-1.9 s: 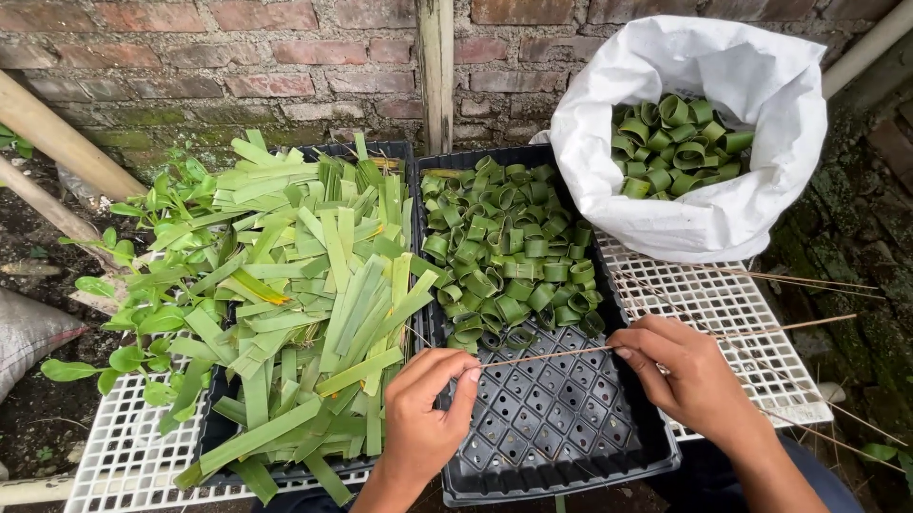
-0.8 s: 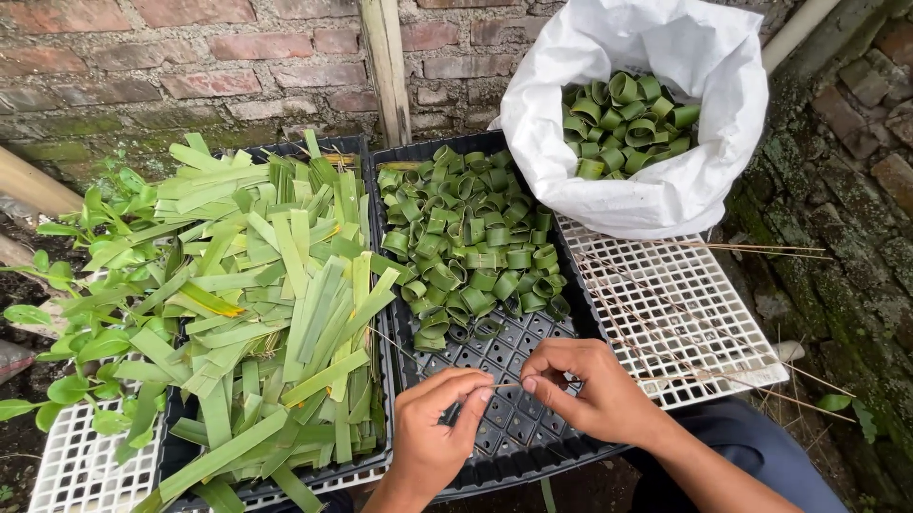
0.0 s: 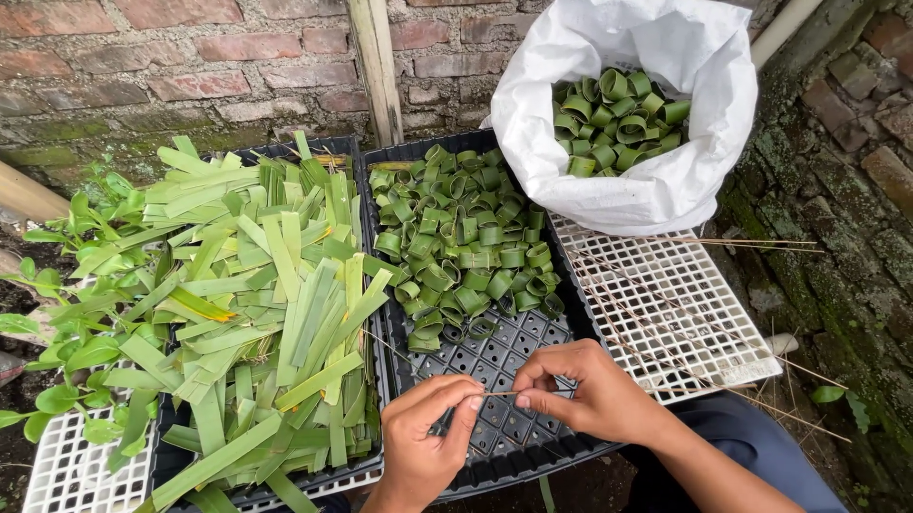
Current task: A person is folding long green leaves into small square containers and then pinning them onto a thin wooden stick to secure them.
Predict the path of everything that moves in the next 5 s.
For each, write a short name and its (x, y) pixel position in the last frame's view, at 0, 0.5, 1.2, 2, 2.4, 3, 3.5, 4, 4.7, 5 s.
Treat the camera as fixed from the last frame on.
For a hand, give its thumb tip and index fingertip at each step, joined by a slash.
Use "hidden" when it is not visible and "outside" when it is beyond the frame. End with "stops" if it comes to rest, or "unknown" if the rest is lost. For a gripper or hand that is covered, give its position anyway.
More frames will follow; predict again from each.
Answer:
thin wooden stick: (635, 390) (632, 386) (625, 382) (616, 377) (619, 377) (510, 345) (507, 346) (430, 320) (445, 334) (468, 335)
left hand: (475, 395)/(483, 392) (469, 390)/(477, 387) (468, 389)/(476, 386) (452, 382)/(459, 374) (466, 397)/(477, 391) (365, 359)/(380, 361) (443, 360)/(450, 351) (223, 354)/(236, 346) (324, 354)/(340, 354) (325, 350)/(337, 350)
right hand: (510, 404)/(515, 399) (508, 392)/(519, 397) (506, 383)/(511, 390) (522, 379)/(509, 355) (511, 379)/(523, 398) (643, 264)/(647, 268) (520, 373)/(512, 325) (573, 318)/(563, 310) (531, 349)/(529, 302) (531, 336)/(523, 336)

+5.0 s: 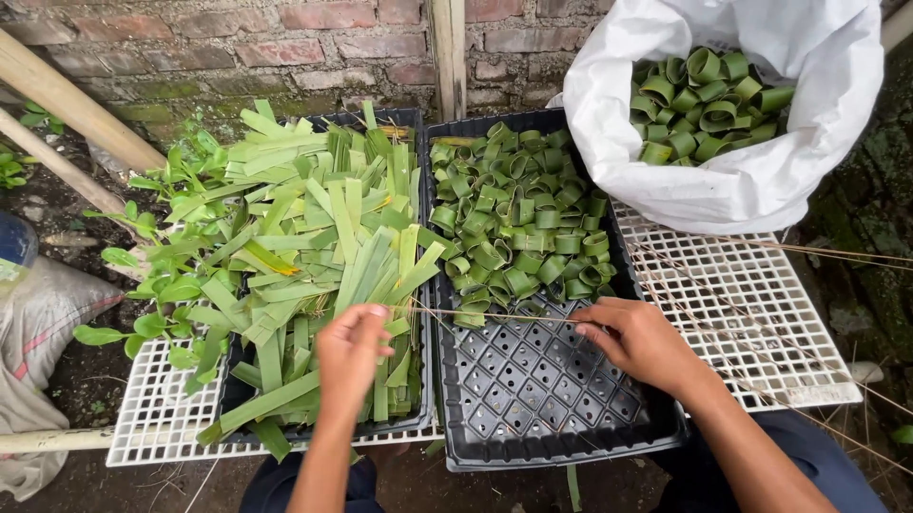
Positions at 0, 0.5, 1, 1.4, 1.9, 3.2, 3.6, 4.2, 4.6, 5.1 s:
thin wooden stick: (514, 318) (507, 360) (509, 360) (506, 359) (512, 360) (511, 360) (512, 361) (510, 362) (553, 364) (553, 364)
light green leaf strip: hidden hidden hidden hidden hidden (348, 266) (338, 279) (364, 283) (476, 325) (504, 357)
dark green leaf strip: hidden (372, 268) (347, 263) (367, 260) (346, 259) hidden hidden hidden hidden hidden
left hand: (375, 315)/(386, 316) (360, 297)/(349, 278) (335, 286)/(334, 266) (347, 277)/(351, 268) (344, 276)/(346, 269) (380, 294)/(377, 297) (342, 281)/(328, 267) (364, 284)/(364, 282) (474, 333)/(474, 340) (508, 373)/(511, 368)
right hand: (578, 326)/(570, 325) (553, 350)/(548, 334) (559, 349)/(555, 341) (553, 353)/(548, 338) (555, 355)/(549, 338) (554, 358)/(548, 341) (553, 357)/(547, 340) (553, 357)/(546, 340) (529, 359)/(512, 340) (518, 377)/(515, 388)

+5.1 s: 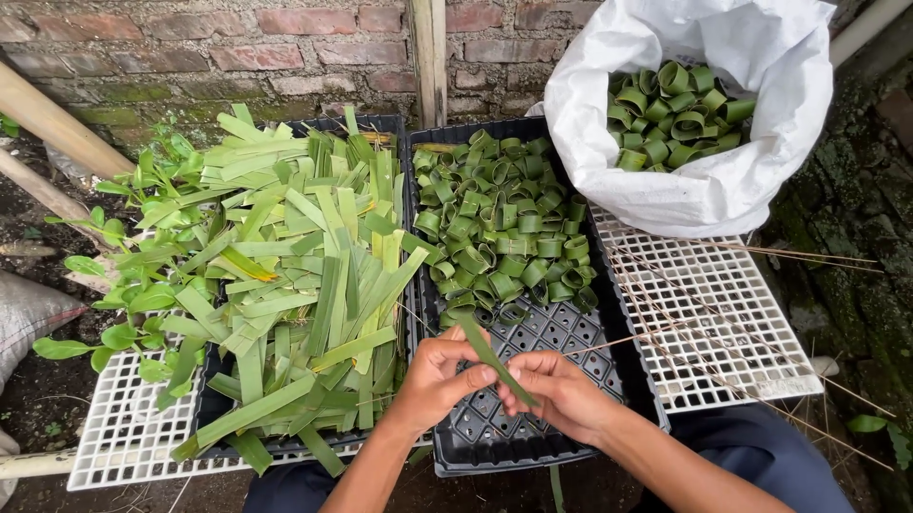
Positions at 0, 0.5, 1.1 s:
light green leaf strip: (494, 358) (455, 327) (485, 343)
left hand: (499, 374)/(501, 368) (455, 336)/(456, 328) (479, 355)/(484, 355)
right hand: (507, 378)/(504, 389) (548, 318)/(548, 275) (505, 379)/(508, 355)

